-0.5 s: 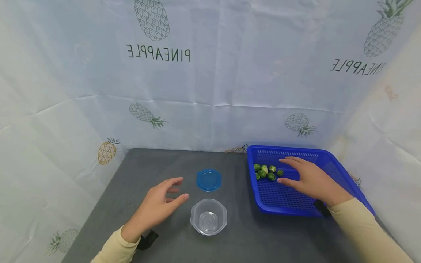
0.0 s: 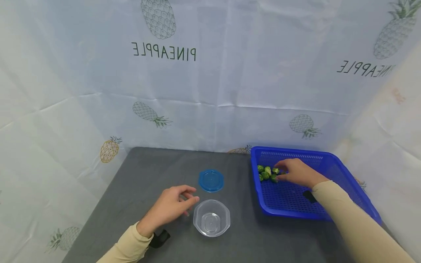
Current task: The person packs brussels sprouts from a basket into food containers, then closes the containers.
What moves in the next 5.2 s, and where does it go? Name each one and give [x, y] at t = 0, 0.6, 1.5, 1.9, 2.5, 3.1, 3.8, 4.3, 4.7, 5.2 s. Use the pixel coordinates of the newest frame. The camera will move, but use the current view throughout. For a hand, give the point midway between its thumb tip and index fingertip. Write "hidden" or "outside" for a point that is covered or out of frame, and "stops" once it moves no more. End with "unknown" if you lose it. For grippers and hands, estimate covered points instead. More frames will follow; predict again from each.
green brussels sprout: [274, 178] [275, 178] [275, 178] [275, 174] [244, 178] [210, 204] [209, 208] [208, 209] [207, 223] [207, 223]
left hand: [197, 198] [201, 204] [202, 210] [202, 210] [202, 207] [203, 207] [201, 209] stops
right hand: [275, 176] [275, 180] [276, 181] [276, 177] [243, 182] [209, 208] [206, 214] [205, 215] [205, 213] [240, 189]

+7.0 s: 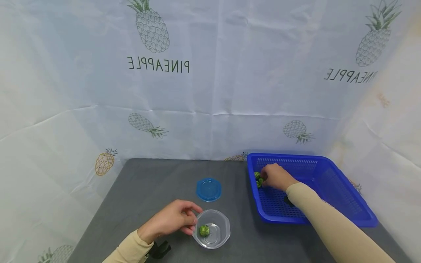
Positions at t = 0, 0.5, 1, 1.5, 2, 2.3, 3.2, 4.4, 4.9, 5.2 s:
green brussels sprout: [261, 180] [267, 180] [260, 181] [221, 206] [210, 226] [208, 231] [213, 238] stops
right hand: [262, 184] [267, 185] [260, 186] [222, 210] [208, 233] [206, 237] [206, 233] [259, 178] [266, 175] [263, 176]

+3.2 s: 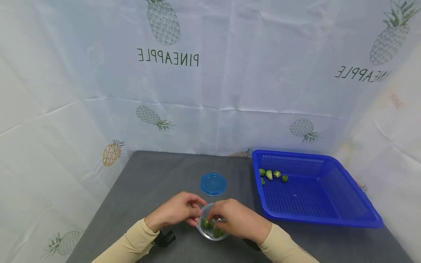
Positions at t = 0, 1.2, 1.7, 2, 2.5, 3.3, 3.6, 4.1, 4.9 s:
pale green brussels sprout: [269, 175] [269, 175] [269, 175] [269, 175] [270, 175] [271, 175] [276, 174] [268, 173] [219, 202]
right hand: [211, 227] [265, 175] [271, 173] [268, 174] [269, 178] [270, 176] [274, 174] [266, 175] [215, 205]

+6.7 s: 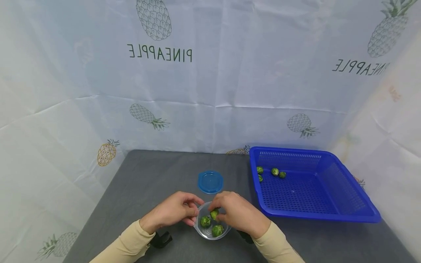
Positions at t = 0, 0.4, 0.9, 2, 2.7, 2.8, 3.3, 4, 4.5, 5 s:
green brussels sprout: [275, 172] [275, 172] [275, 172] [275, 172] [275, 172] [275, 172] [276, 171] [250, 180] [212, 210] [211, 219]
right hand: [212, 219] [212, 218] [216, 210] [277, 170] [276, 174] [275, 174] [274, 173] [249, 182] [210, 214] [205, 224]

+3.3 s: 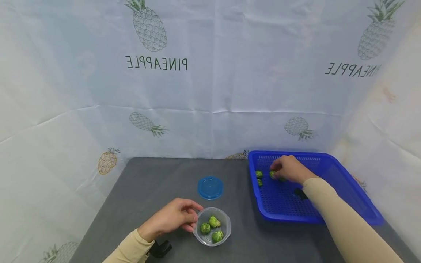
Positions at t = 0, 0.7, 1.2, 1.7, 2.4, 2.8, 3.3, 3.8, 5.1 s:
green brussels sprout: [274, 174] [246, 183] [209, 214] [209, 223] [207, 231] [206, 235] stops
right hand: [273, 176] [246, 185] [207, 219] [203, 229] [201, 236] [201, 235] [201, 233] [207, 219] [256, 175]

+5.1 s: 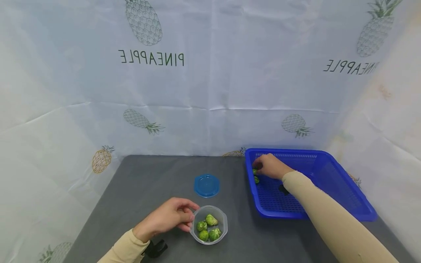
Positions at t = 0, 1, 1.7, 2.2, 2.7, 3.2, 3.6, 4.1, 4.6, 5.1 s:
green brussels sprout: [255, 172] [257, 171] [255, 171] [222, 195] [214, 211] [211, 218] [211, 219] [213, 221] [214, 221] [216, 221]
right hand: [254, 173] [257, 173] [257, 174] [222, 199] [213, 215] [211, 221] [212, 222] [211, 225] [212, 223] [224, 206]

